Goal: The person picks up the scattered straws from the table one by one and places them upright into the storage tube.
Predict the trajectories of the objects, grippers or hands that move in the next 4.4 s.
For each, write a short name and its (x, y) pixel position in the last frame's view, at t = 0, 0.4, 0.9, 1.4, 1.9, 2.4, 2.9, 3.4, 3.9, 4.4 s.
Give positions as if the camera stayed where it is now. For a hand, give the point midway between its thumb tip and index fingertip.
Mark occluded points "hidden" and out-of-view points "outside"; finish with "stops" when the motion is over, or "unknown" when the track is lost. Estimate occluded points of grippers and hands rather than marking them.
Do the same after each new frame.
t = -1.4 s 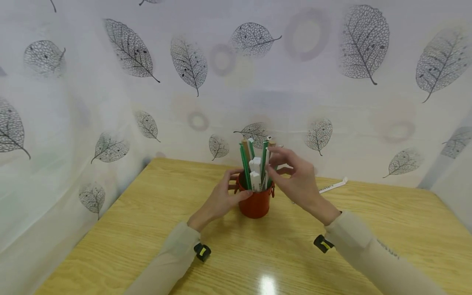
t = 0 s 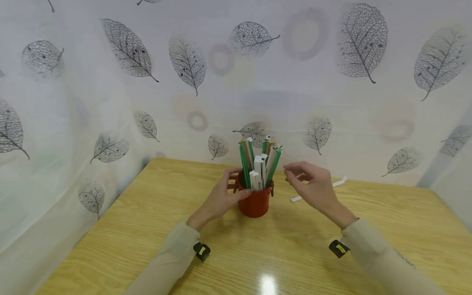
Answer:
white paper-wrapped straw: (319, 191) (319, 191) (322, 193) (321, 191) (318, 181) (309, 175) (297, 153) (279, 155) (273, 166) (271, 174)
right hand: (286, 173) (299, 190) (301, 202) (301, 198) (302, 179) (304, 156) (300, 121) (284, 122) (275, 142) (273, 156)

